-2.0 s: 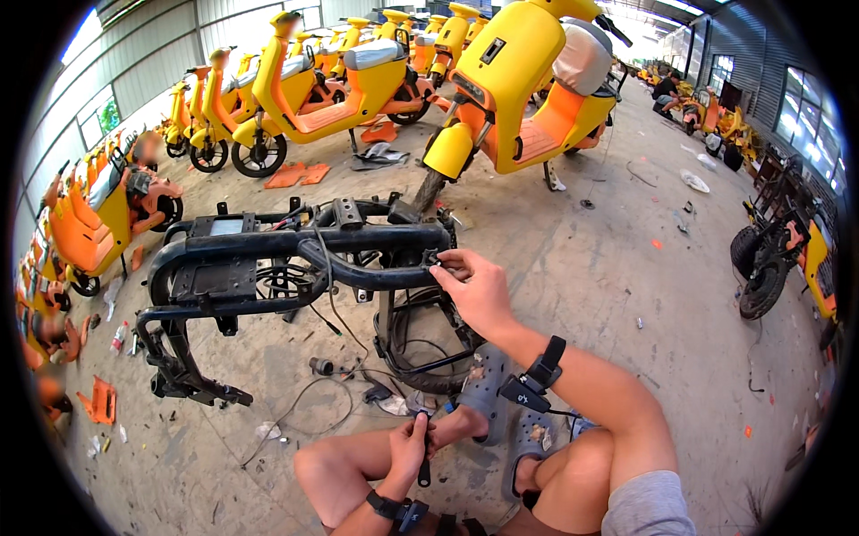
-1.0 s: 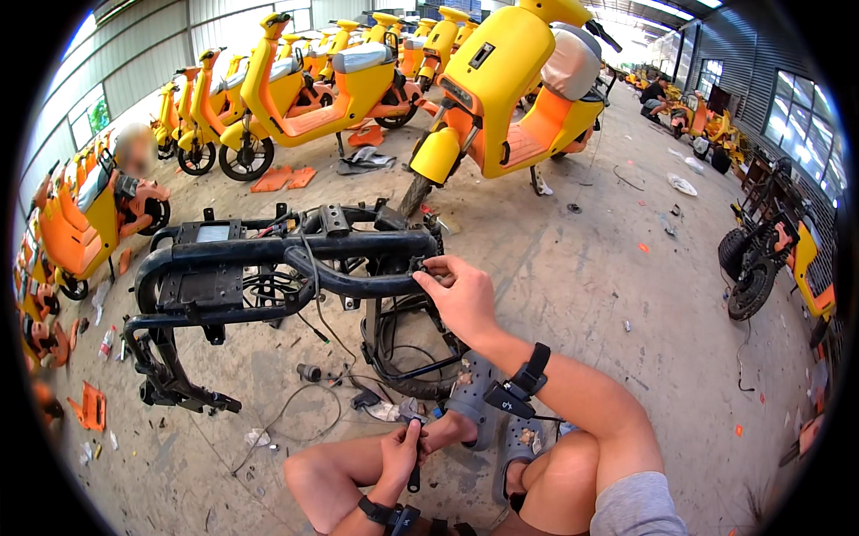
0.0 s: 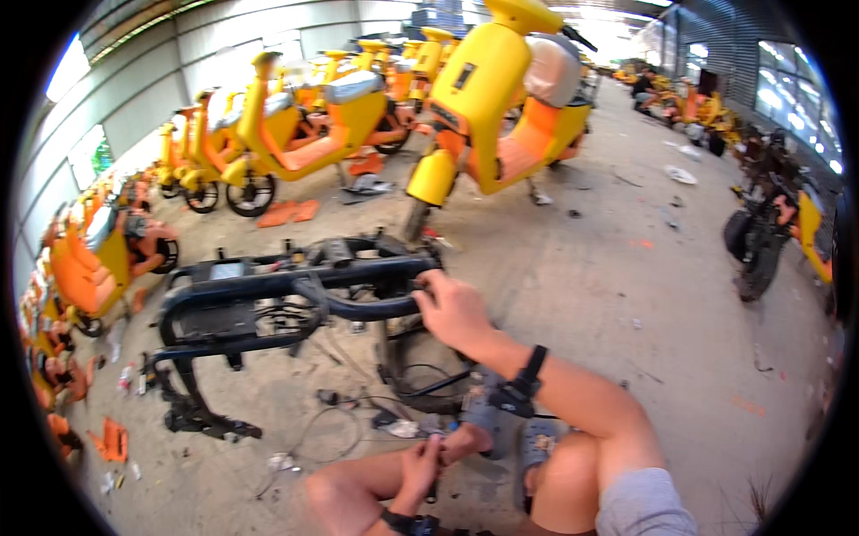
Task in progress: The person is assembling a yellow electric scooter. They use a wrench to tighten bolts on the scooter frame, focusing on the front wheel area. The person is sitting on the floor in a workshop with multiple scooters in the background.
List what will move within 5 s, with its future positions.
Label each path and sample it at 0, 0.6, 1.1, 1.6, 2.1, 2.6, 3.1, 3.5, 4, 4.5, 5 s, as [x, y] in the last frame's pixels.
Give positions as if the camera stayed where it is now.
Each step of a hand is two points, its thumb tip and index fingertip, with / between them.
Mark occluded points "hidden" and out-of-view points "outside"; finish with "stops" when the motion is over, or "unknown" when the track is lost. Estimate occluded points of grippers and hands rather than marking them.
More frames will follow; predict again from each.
right hand: [422, 293]/[427, 282] [423, 293]/[439, 289] [420, 286]/[437, 298] [418, 290]/[434, 302] [414, 283]/[423, 307] stops

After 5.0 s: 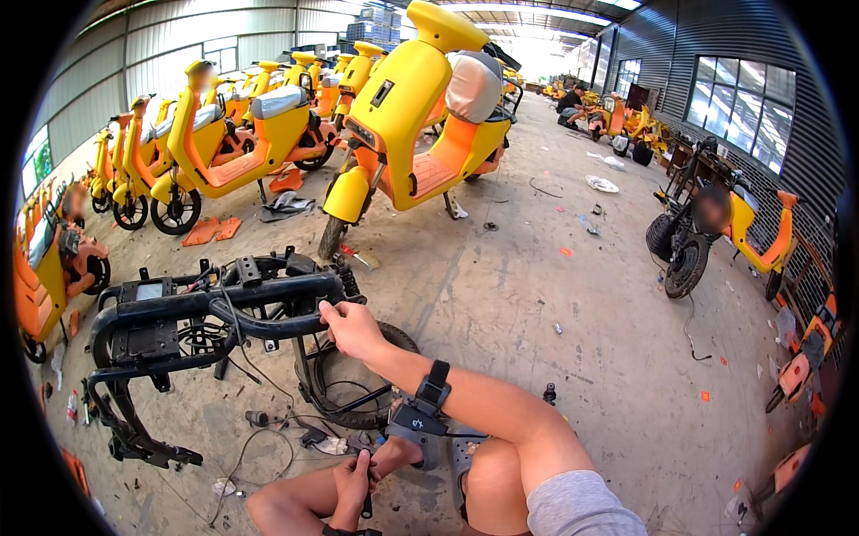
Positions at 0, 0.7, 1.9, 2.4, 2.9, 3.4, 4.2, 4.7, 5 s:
small dark bolt: hidden [331, 312] [344, 303] [335, 303] [325, 303] [328, 307] [392, 434] stops
left hand: [363, 451]/[374, 467] [368, 451]/[379, 465] [374, 449]/[383, 462] [371, 450]/[381, 464] [364, 452]/[375, 467] [364, 451]/[375, 466] [365, 455]/[375, 470] [376, 457]/[385, 470] [380, 457]/[388, 471]
right hand: [321, 301]/[325, 325] [332, 300]/[329, 321] [334, 310]/[350, 305] [328, 306]/[343, 309] [321, 307]/[336, 308] [324, 316]/[339, 312] [396, 436]/[398, 434] [399, 428]/[396, 429] [397, 428]/[393, 429]

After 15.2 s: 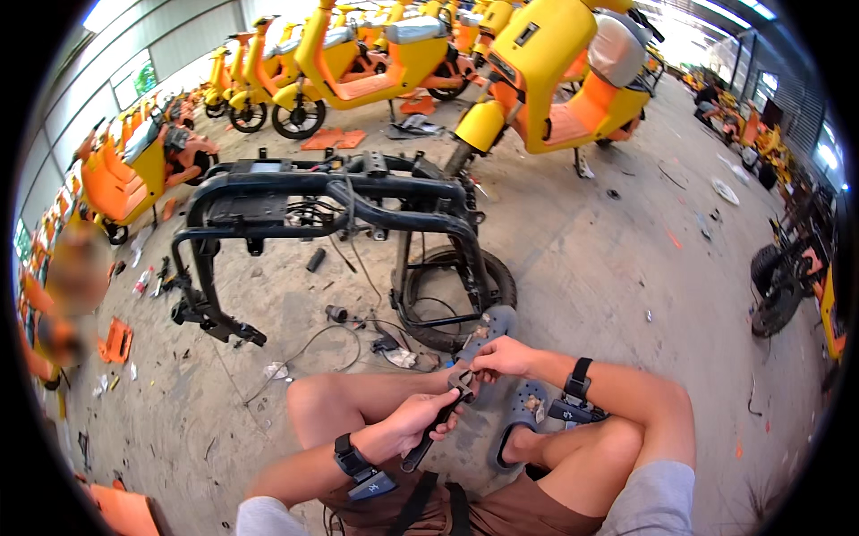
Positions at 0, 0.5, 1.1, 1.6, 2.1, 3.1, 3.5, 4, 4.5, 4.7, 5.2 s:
adjustable wrench with black handle: [438, 421] [433, 430] [468, 317] [451, 328] [465, 322] [423, 315] stops
small dark bolt: [471, 371] [453, 372] hidden hidden hidden [461, 220] [458, 217] [451, 215] stops
left hand: [452, 391]/[457, 411] [449, 395]/[457, 412] [480, 283]/[490, 299] [457, 283]/[469, 306] [465, 275]/[477, 296] [430, 276]/[438, 290] stops
right hand: [469, 365]/[468, 372] [461, 361]/[456, 365] [487, 367]/[484, 374] [489, 240]/[496, 236] [459, 219]/[467, 211] [461, 224]/[472, 214] [457, 222]/[468, 213] [452, 221]/[463, 212] stops

